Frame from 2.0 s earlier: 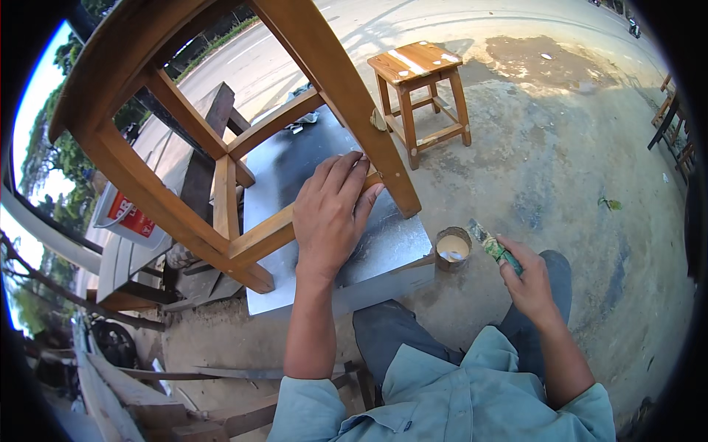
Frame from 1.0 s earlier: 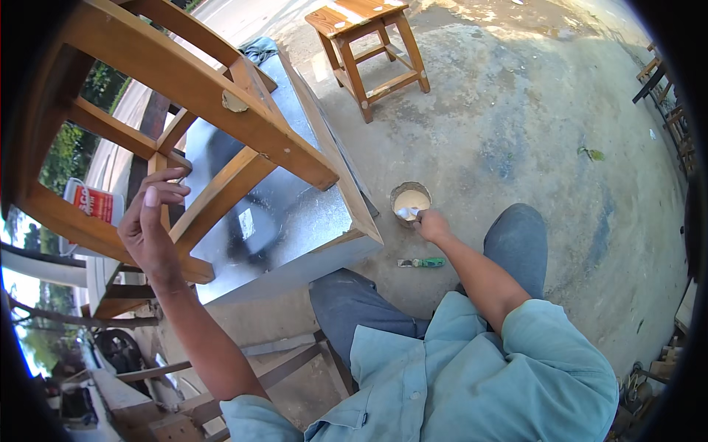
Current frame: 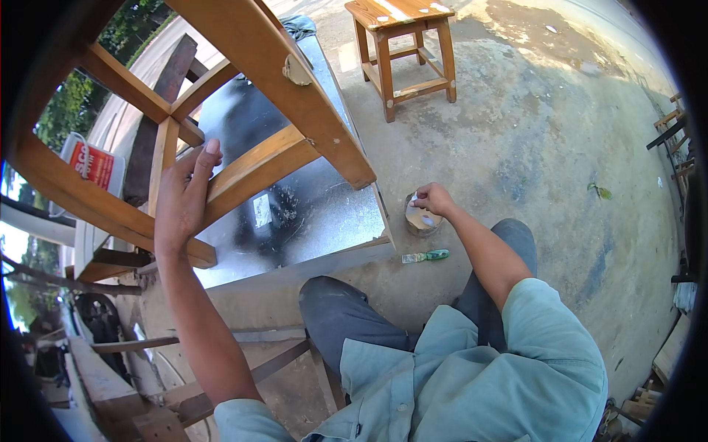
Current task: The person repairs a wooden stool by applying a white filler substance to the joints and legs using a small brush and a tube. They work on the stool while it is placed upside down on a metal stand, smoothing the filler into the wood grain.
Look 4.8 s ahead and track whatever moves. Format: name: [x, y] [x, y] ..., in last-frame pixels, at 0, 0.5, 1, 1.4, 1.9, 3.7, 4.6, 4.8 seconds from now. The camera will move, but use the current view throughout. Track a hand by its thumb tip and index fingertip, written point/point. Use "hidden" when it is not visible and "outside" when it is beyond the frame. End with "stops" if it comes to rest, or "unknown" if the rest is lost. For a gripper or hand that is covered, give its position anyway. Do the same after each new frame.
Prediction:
small white glue bottle: [414, 201] [352, 232] [172, 206] [207, 185] [212, 176] [222, 152] [237, 154] [239, 154]
left hand: [212, 141]/[213, 166] [326, 221]/[311, 187] [242, 154]/[238, 145] [265, 150]/[255, 139] [263, 142]/[254, 129] [263, 127]/[250, 113] [265, 141]/[256, 125] [264, 141]/[256, 126]
right hand: [412, 205]/[418, 202] [382, 204]/[389, 189] [330, 204]/[334, 201] [325, 209]/[331, 208] [325, 211]/[331, 210] stops

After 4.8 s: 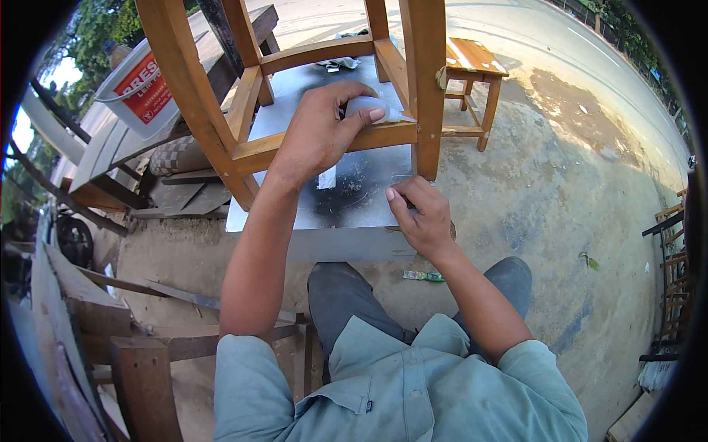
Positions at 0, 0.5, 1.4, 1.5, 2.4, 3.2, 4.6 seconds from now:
large wooden stool: [310, 55] [310, 55] [310, 55] [310, 55] [303, 77] [297, 44] [302, 46]
green-handled putty knife: [424, 276] [424, 276] [424, 276] [424, 276] [429, 274] [501, 196] [484, 168]
small white glue bottle: [372, 109] [369, 112] [469, 201] [453, 210] [428, 238] [428, 238] hidden
left hand: [382, 112]/[369, 100] [374, 117]/[361, 104] [349, 80]/[334, 75] [326, 51]/[302, 63] [349, 83]/[319, 89] [365, 89]/[340, 101] [370, 90]/[346, 97]

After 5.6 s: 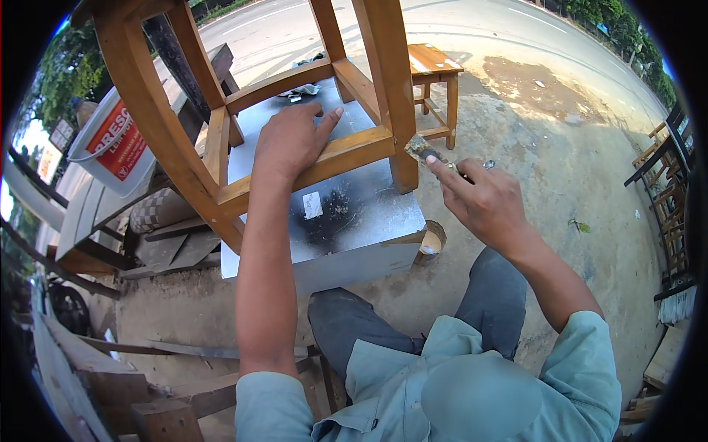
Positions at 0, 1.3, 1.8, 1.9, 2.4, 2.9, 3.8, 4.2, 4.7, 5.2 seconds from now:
large wooden stool: [265, 86] [269, 81] [268, 78] [265, 82] [280, 72] [280, 73] [283, 70] [276, 77] [281, 81] [273, 88]
green-handled putty knife: [442, 162] [427, 189] [427, 171] [427, 182] [446, 206] [324, 219] [238, 183] [245, 202] [255, 209] [263, 208]
left hand: [338, 110]/[316, 126] [341, 111]/[319, 121] [339, 110]/[318, 124] [335, 107]/[317, 114] [227, 209]/[210, 209] [220, 215]/[226, 193] [216, 219]/[227, 196] [213, 221]/[224, 195] [212, 220]/[226, 195] [201, 233]/[223, 194]
right hand: [452, 188]/[431, 158] [428, 200]/[417, 169] [431, 195]/[420, 164] [432, 197]/[421, 167] [441, 214]/[431, 182] [343, 237]/[311, 213] [275, 205]/[242, 187] [279, 224]/[247, 202] [291, 219]/[259, 209] [295, 223]/[264, 210]

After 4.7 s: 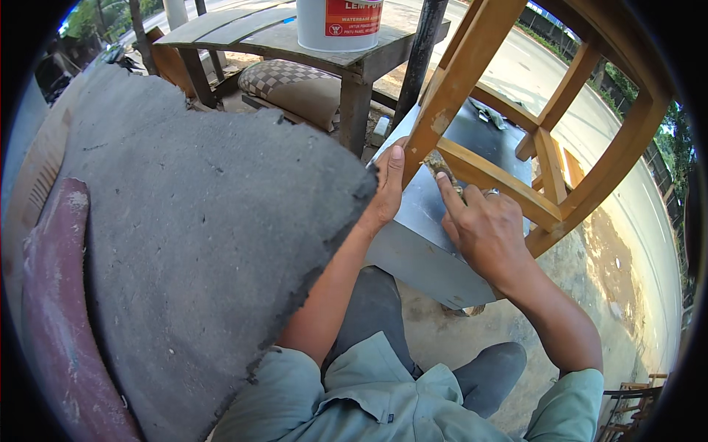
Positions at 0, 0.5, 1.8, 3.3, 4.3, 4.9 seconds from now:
large wooden stool: [537, 119] [533, 119] [540, 95] [537, 92] [539, 96] hidden
green-handled putty knife: [445, 175] [453, 181] [571, 114] hidden outside outside
left hand: [397, 146]/[409, 137] [387, 146]/[409, 134] [427, 186]/[408, 143] [409, 182]/[403, 147] [410, 183]/[402, 147] unknown
right hand: [463, 208]/[448, 178] [465, 213]/[451, 182] [562, 130]/[570, 93] unknown

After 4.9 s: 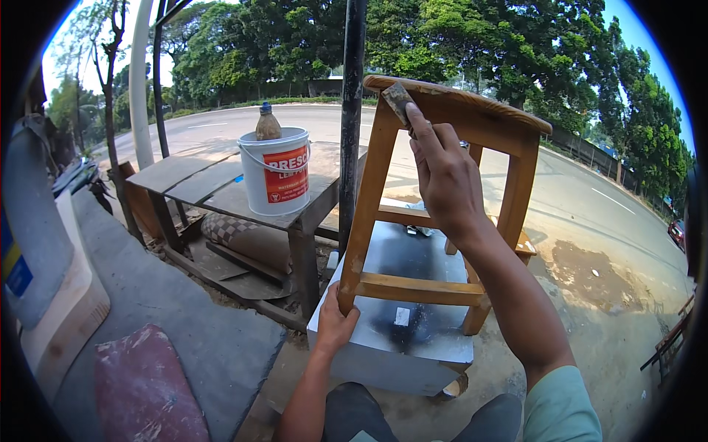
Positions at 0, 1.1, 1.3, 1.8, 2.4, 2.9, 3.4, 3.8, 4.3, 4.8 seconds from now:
large wooden stool: hidden [437, 203] [436, 204] [424, 205] [423, 202] [416, 199] [417, 204] [413, 205] [407, 204] [420, 210]
green-handled putty knife: [407, 114] [394, 101] [384, 94] [360, 119] [481, 127] [400, 139] [544, 179] [540, 160] [540, 172] [549, 285]
right hand: [419, 146]/[412, 107] [394, 126]/[395, 99] [388, 125]/[389, 98] [382, 149]/[377, 117] [474, 154]/[484, 120] [414, 168]/[412, 130] [543, 195]/[546, 167] [544, 186]/[542, 163] [550, 192]/[545, 174] [546, 293]/[546, 275]

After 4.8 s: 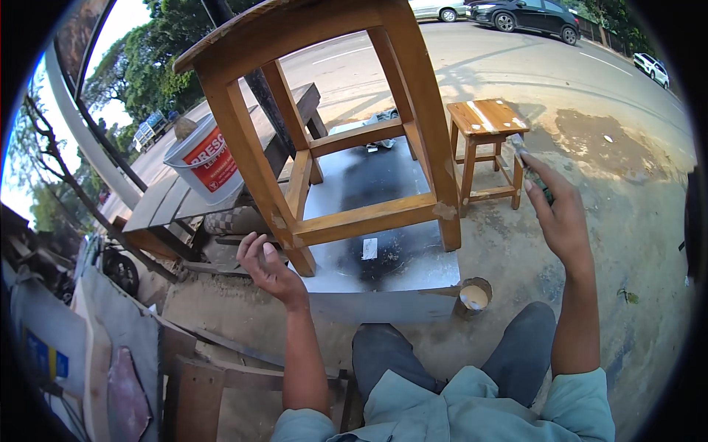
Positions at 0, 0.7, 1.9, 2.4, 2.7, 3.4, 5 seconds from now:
large wooden stool: [337, 133] [334, 136] [343, 141] [328, 138] [334, 139] [342, 141] [359, 137]
green-handled putty knife: [532, 172] [530, 256] [530, 275] [516, 256] [502, 239] [469, 231] [310, 240]
left hand: [271, 245]/[265, 234] [410, 73]/[388, 80] [271, 142]/[281, 104] [231, 116]/[262, 112] [234, 117]/[257, 123] [235, 117]/[256, 121] [225, 107]/[267, 119]
right hand: [529, 184]/[524, 159] [527, 263]/[528, 245] [529, 281]/[527, 262] [515, 267]/[515, 245] [499, 251]/[501, 227] [472, 243]/[463, 219] [334, 260]/[313, 244]

